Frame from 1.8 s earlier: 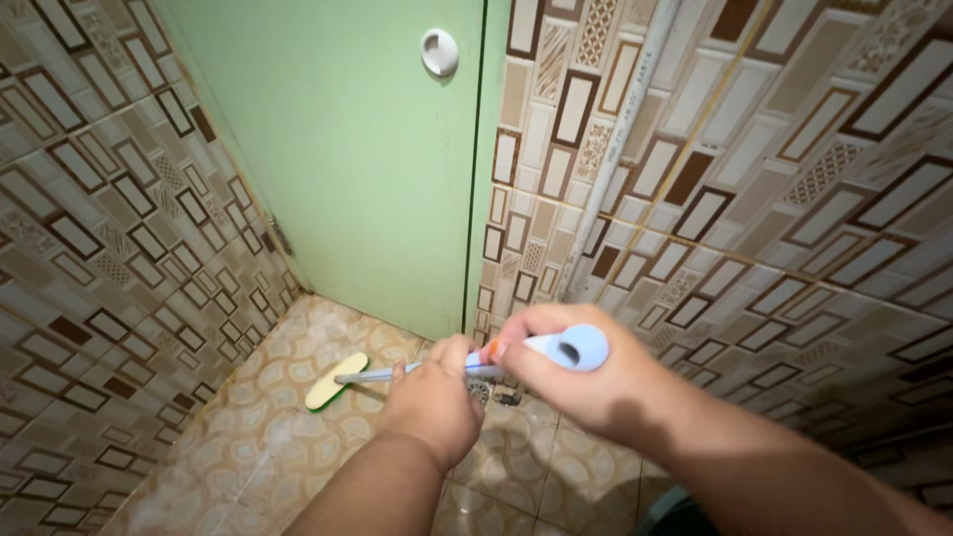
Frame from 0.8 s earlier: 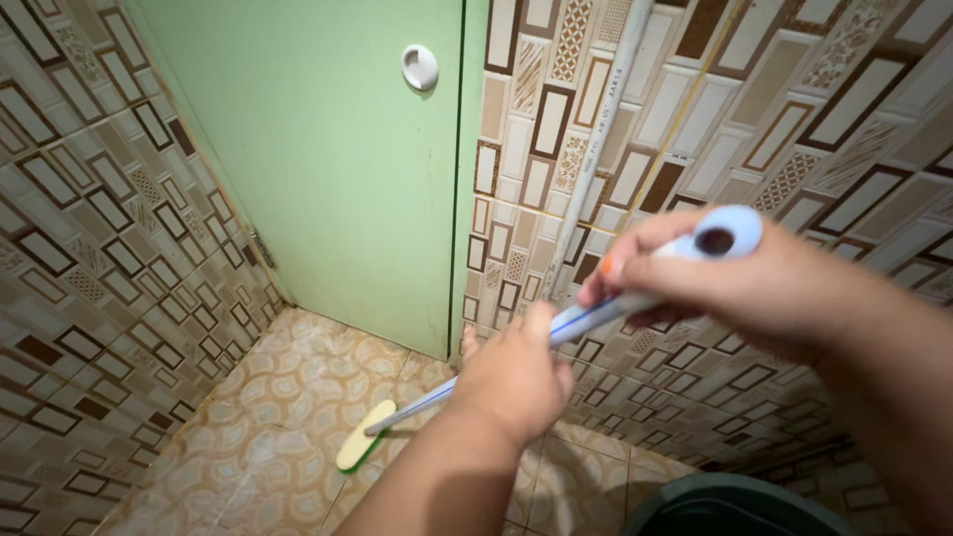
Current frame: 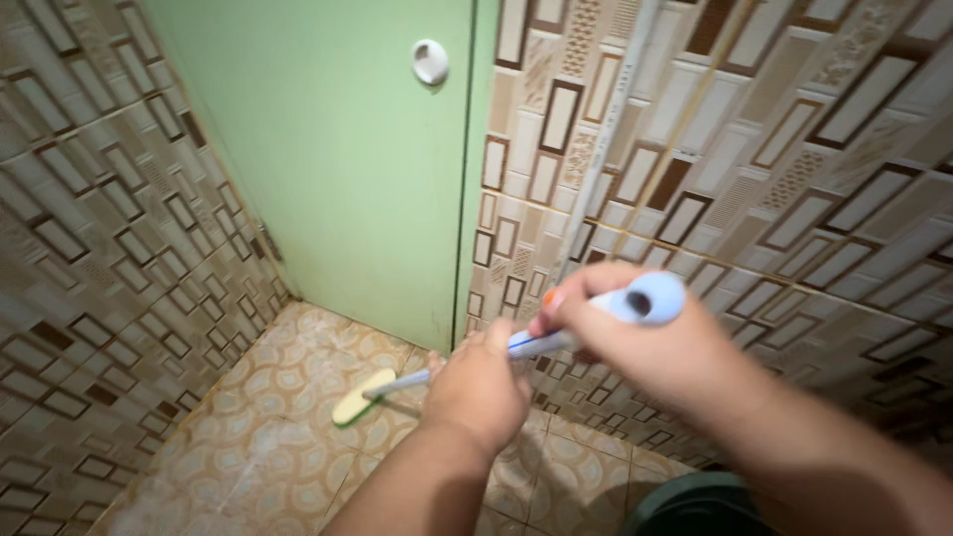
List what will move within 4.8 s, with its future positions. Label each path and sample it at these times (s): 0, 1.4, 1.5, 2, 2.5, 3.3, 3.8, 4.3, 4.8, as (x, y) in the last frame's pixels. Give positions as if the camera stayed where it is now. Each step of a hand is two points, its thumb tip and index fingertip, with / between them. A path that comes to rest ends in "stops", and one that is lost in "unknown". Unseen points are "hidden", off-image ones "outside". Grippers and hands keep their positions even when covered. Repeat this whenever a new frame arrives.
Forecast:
long-handled floor scrub brush: (484, 354) (437, 340) (424, 344) (445, 336) (460, 319) (437, 341) (463, 344) (377, 349) (296, 368)
left hand: (518, 371)/(511, 341) (466, 323)/(474, 330) (458, 325)/(454, 320) (477, 313)/(480, 318) (479, 291)/(486, 306) (451, 370)/(466, 325) (504, 358)/(494, 321) (425, 369)/(414, 328) (335, 393)/(344, 366)
right hand: (554, 304)/(544, 320) (496, 320)/(491, 329) (460, 343)/(461, 354) (501, 294)/(496, 311) (530, 258)/(526, 286) (492, 315)/(486, 330) (544, 287)/(533, 308) (431, 340)/(427, 352) (246, 386)/(258, 394)

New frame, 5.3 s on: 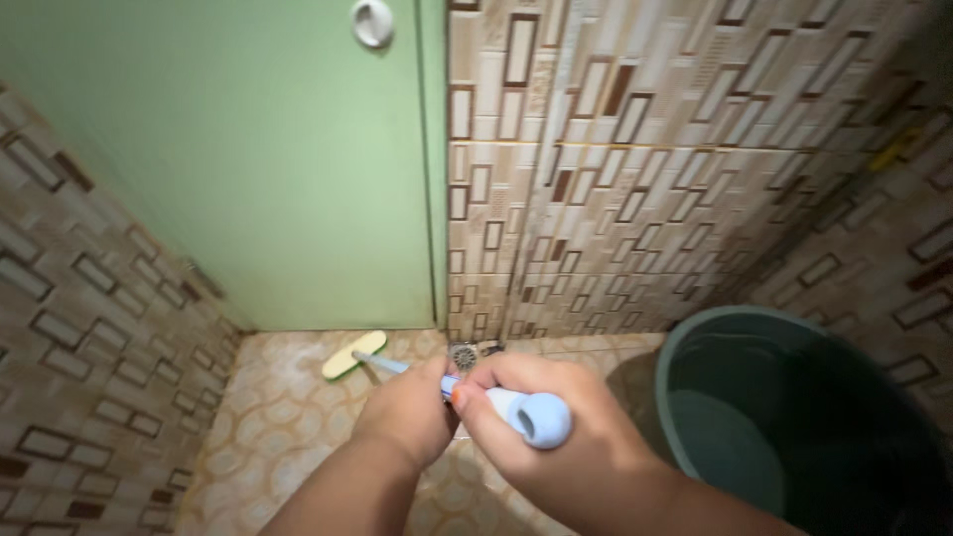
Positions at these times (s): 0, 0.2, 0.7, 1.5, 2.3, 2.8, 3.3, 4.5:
long-handled floor scrub brush: (432, 383) (515, 389) (589, 398) (504, 488) outside outside outside outside
left hand: (464, 396)/(451, 381) (545, 401)/(531, 381) (609, 416)/(589, 406) (544, 516)/(533, 492) outside outside outside outside
right hand: (463, 401)/(464, 409) (576, 381)/(584, 397) (684, 402)/(671, 418) outside outside outside outside outside

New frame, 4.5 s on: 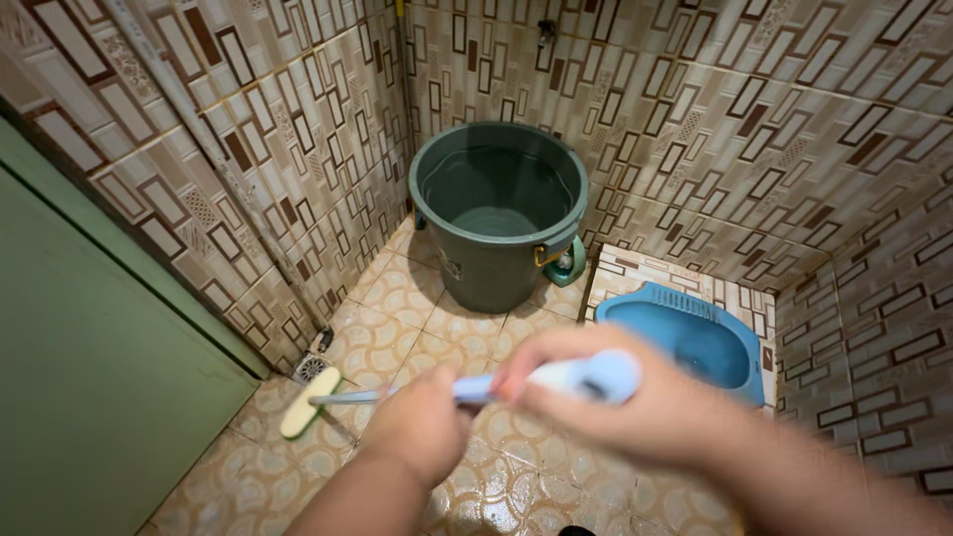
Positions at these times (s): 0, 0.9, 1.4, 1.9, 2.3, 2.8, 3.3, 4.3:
long-handled floor scrub brush: (439, 392) (388, 383) (339, 419) (293, 421) (417, 371) (408, 400) (440, 424) (462, 386)
left hand: (477, 403)/(458, 390) (430, 388)/(412, 384) (379, 422)/(366, 413) (336, 424)/(327, 413) (454, 379)/(440, 376) (443, 408)/(436, 400) (471, 425)/(460, 418) (493, 392)/(485, 388)
right hand: (519, 404)/(505, 406) (446, 335)/(452, 359) (369, 436)/(374, 440) (313, 441)/(321, 445) (513, 292)/(513, 304) (495, 385)/(487, 395) (523, 441)/(523, 446) (554, 339)/(552, 349)

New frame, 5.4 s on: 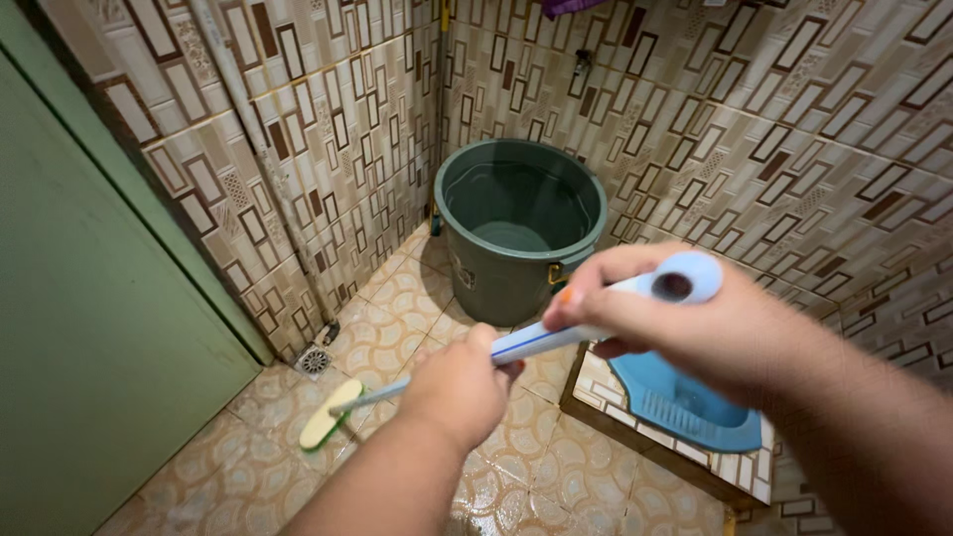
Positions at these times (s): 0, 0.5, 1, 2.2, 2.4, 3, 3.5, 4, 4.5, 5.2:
long-handled floor scrub brush: (475, 357) (398, 410) (393, 393) (386, 372) (340, 406) (428, 390) (489, 400) (546, 387) (540, 375) (549, 395)
left hand: (511, 367)/(486, 361) (436, 414)/(420, 392) (434, 396)/(421, 381) (428, 379)/(421, 376) (385, 412)/(374, 397) (459, 392)/(450, 383) (503, 407)/(501, 405) (558, 390)/(542, 389) (554, 388)/(536, 388) (561, 397)/(546, 397)
right hand: (569, 307)/(562, 320) (454, 411)/(463, 425) (457, 376)/(455, 394) (452, 320)/(449, 343) (377, 418)/(379, 426) (490, 373)/(491, 388) (568, 382)/(557, 394) (652, 335)/(638, 352) (642, 347)/(627, 362) (669, 338)/(657, 348)

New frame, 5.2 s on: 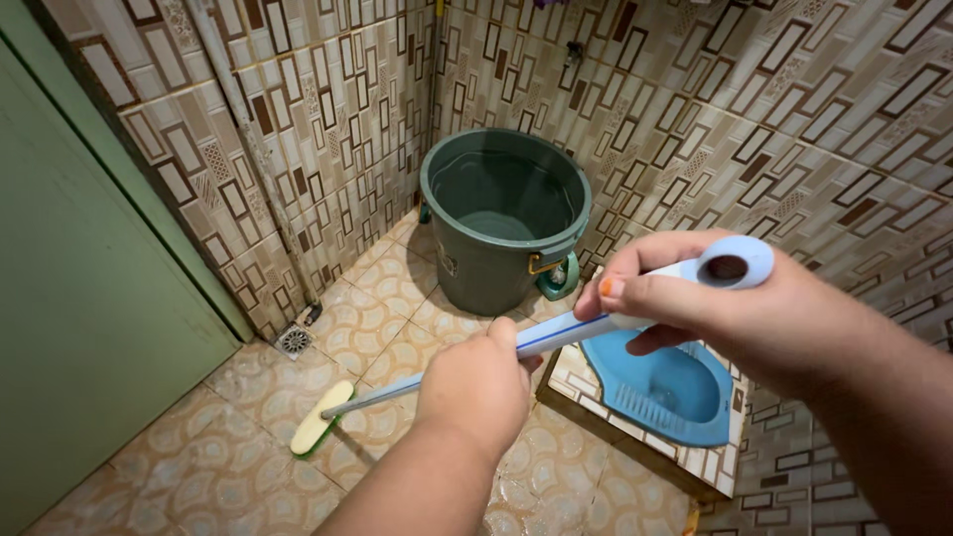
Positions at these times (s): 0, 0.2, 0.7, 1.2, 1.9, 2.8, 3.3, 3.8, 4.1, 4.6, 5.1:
long-handled floor scrub brush: (499, 350) (454, 367) (484, 350) (447, 352) (436, 337) (403, 338) (434, 326) (433, 321) (384, 338) (435, 350) (437, 364)
left hand: (515, 357)/(502, 357) (466, 379)/(466, 378) (508, 366)/(495, 362) (470, 373)/(461, 369) (458, 353)/(456, 354) (427, 358)/(424, 351) (464, 347)/(458, 339) (471, 341)/(457, 333) (413, 355)/(411, 353) (469, 367)/(457, 353) (474, 377)/(459, 368)
right hand: (611, 291)/(601, 302) (548, 352)/(538, 356) (584, 313)/(579, 331) (534, 331)/(522, 340) (514, 291)/(508, 308) (464, 320)/(460, 329) (516, 276)/(511, 296) (513, 262)/(507, 282) (448, 321)/(439, 329) (525, 299)/(517, 317) (525, 329)/(524, 349)

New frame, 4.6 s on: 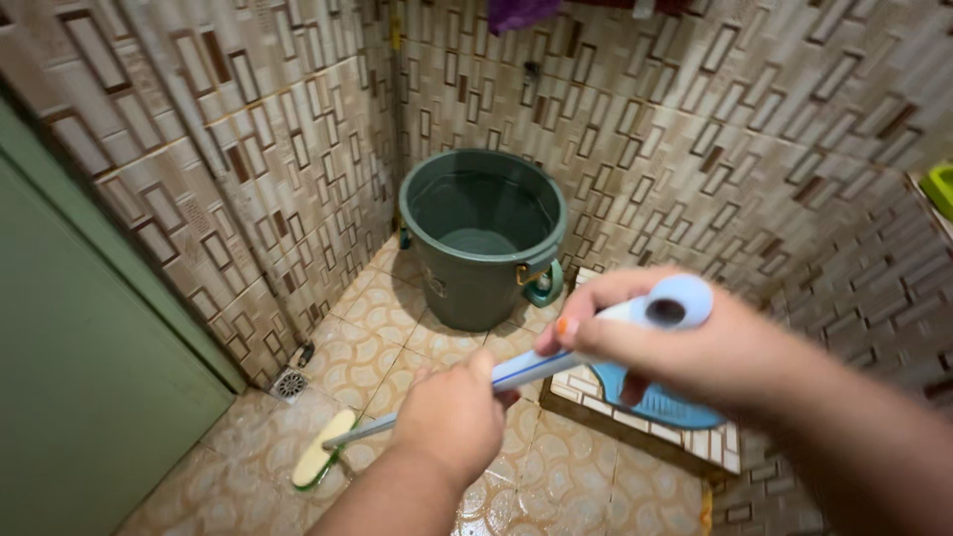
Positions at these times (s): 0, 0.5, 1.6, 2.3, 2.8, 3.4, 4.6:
long-handled floor scrub brush: (476, 383) (479, 396) (404, 445) (415, 467) (444, 468) (482, 490) outside
left hand: (503, 395)/(488, 383) (507, 405)/(491, 396) (442, 448)/(427, 436) (446, 483)/(440, 467) (480, 479)/(459, 421) (507, 503)/(479, 471) outside
right hand: (571, 329)/(562, 346) (573, 357)/(571, 375) (472, 447)/(472, 457) (493, 482)/(491, 495) (523, 487)/(522, 497) (562, 516)/(550, 512) outside

